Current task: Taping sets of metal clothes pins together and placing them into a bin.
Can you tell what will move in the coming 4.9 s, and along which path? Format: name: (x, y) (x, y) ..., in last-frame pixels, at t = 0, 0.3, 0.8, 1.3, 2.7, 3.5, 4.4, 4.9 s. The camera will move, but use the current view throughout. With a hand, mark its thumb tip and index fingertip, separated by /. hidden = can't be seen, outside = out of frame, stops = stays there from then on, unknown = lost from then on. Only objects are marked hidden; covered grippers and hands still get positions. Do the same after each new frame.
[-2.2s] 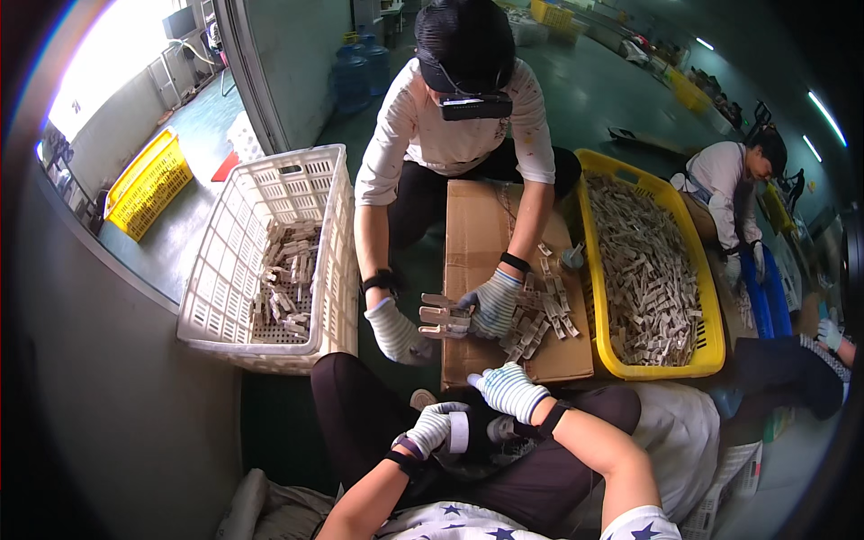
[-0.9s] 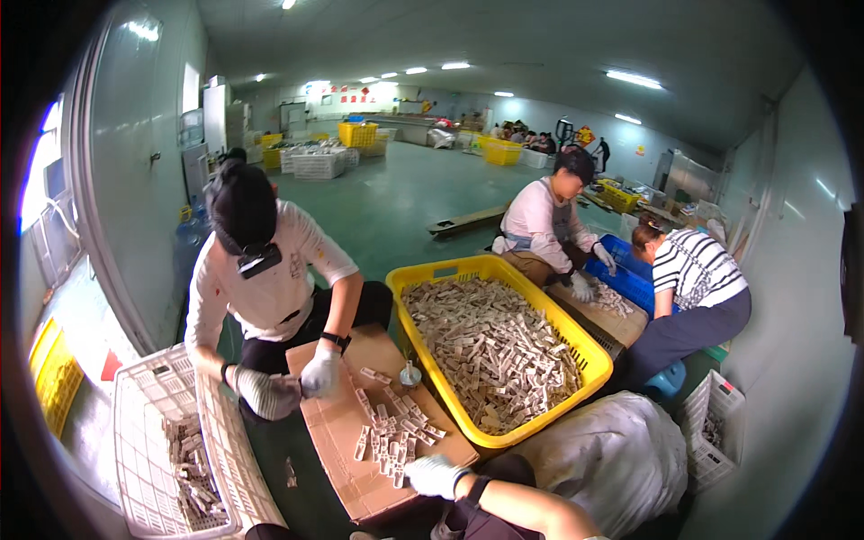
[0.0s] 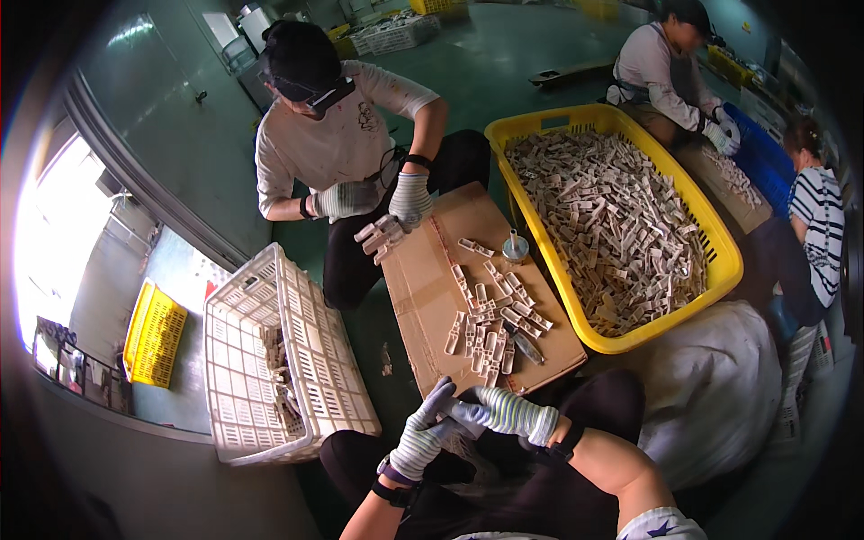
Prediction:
roll of tape: (463, 421) (464, 411) (431, 401) (429, 393) (454, 427) (462, 441) hidden hidden
left hand: (458, 424)/(454, 391) (444, 386)/(455, 369) (400, 277)/(402, 272) (399, 275)/(405, 271) (430, 418)/(418, 402) (448, 434)/(445, 417) (438, 423)/(454, 424) (435, 425)/(454, 425)
right hand: (461, 410)/(457, 413) (458, 394)/(448, 403) (434, 441)/(422, 427) (433, 425)/(421, 412) (449, 435)/(444, 438) (455, 434)/(451, 443) (425, 428)/(421, 434) (442, 451)/(436, 456)

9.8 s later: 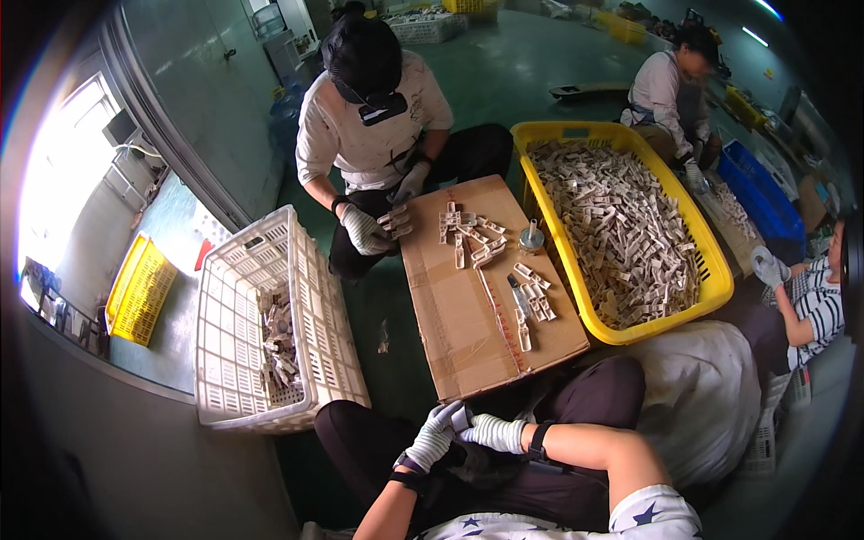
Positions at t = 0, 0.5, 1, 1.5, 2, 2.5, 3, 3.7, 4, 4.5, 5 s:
metal utility knife: (520, 297) (520, 297) (511, 292) (502, 287) (494, 283) (496, 278) (510, 313) (522, 326) stops
small cluster of metal clothespins: (536, 293) (536, 293) (525, 276) (525, 278) (480, 255) stops
right hand: (460, 436)/(452, 432) (483, 405)/(487, 402) (525, 299)/(530, 290) (525, 284)/(544, 272) (495, 293)/(491, 288) (502, 287)/(496, 280) (502, 357)/(501, 337) (456, 439)/(463, 430) (450, 437)/(449, 435) (450, 440)/(447, 448) (451, 438)/(449, 448)

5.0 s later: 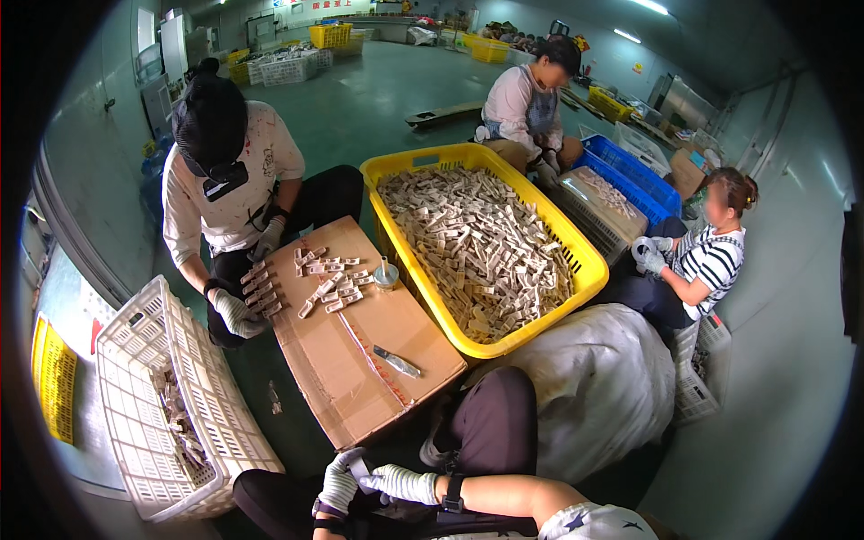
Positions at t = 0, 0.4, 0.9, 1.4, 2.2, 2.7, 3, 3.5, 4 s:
roll of tape: (359, 471) (360, 472) (366, 475) (364, 476) (370, 475) (373, 479) (376, 475) stops
handful of metal clothespins: hidden hidden hidden hidden (477, 327) (482, 326) (489, 306) (405, 271) (336, 308)
left hand: (356, 462)/(361, 453) (359, 467)/(364, 456) (363, 467)/(362, 452) (359, 465)/(366, 458) (363, 468)/(371, 462) (370, 465)/(372, 454) (371, 469)/(371, 457) (382, 472)/(377, 454) (382, 472)/(380, 452)
right hand: (363, 483)/(367, 493) (369, 489)/(373, 491) (445, 376)/(441, 344) (482, 330)/(465, 317) (480, 351)/(468, 323) (490, 340)/(482, 327) (485, 322)/(482, 304) (409, 284)/(404, 261) (336, 316)/(328, 302)

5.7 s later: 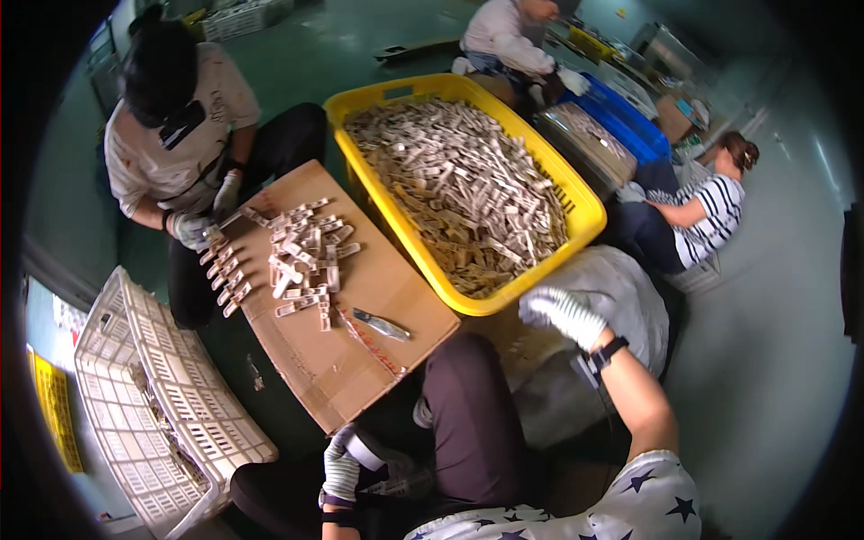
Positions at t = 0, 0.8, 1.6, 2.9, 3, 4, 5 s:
roll of tape: (365, 452) (351, 456) (346, 463) (363, 460) (360, 460) (366, 457) (349, 454)
large white woven sack: (587, 337) (579, 343) (580, 332) (589, 340) (584, 336) (577, 304) (571, 341)
left hand: (362, 446)/(357, 431) (332, 438)/(338, 433) (326, 444)/(332, 440) (338, 447)/(340, 441) (338, 447)/(341, 440) (358, 449)/(362, 440) (329, 437)/(335, 436)
right hand: (533, 306)/(523, 306) (505, 368)/(505, 363) (450, 340)/(445, 335) (473, 386)/(474, 388) (475, 385)/(477, 389) (340, 203)/(347, 198) (605, 371)/(634, 359)

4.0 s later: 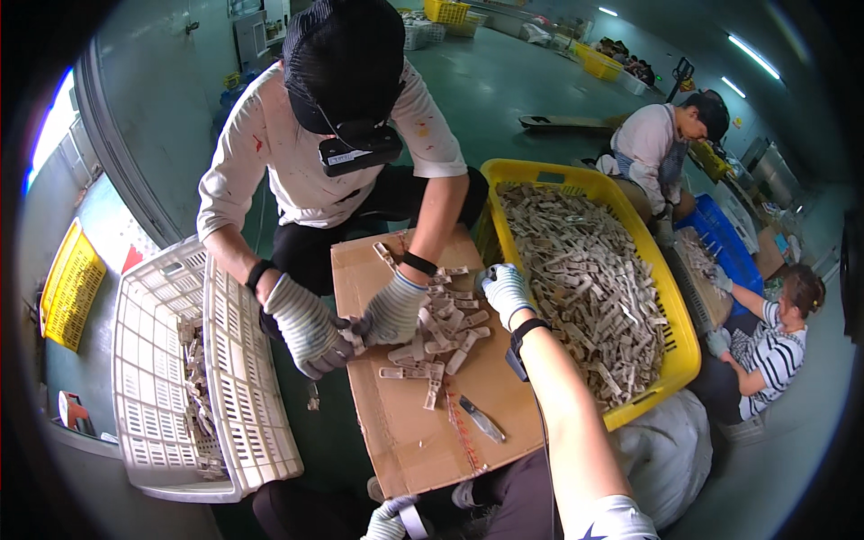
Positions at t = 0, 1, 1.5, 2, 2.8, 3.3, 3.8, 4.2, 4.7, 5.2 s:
roll of tape: (412, 520) (397, 511) (394, 506) (378, 510) (400, 514) (386, 518) (385, 517) (386, 516) (394, 515) (408, 525)
metal utility knife: (482, 418) (482, 418) (482, 418) (482, 418) (482, 418) (482, 418) (482, 418) (482, 418) (484, 420) (499, 440)
large white woven sack: (661, 452) (626, 470) (621, 474) (632, 476) (632, 483) (632, 478) (646, 476) (631, 473) (656, 468) (656, 468)
left hand: (409, 511)/(415, 503) (386, 491)/(391, 491) (382, 486)/(387, 486) (373, 489)/(380, 489) (387, 494)/(393, 495) (381, 497)/(388, 498) (375, 496)/(381, 496) (383, 492)/(388, 492) (392, 497)/(399, 497) (415, 518)/(414, 505)
right hand: (487, 277)/(493, 274) (642, 506)/(670, 501) outside (699, 524)/(695, 516) (566, 510)/(577, 491) (635, 472)/(633, 471) (691, 433)/(689, 422) (659, 475)/(663, 460) (499, 436)/(503, 421) (512, 460)/(509, 451)

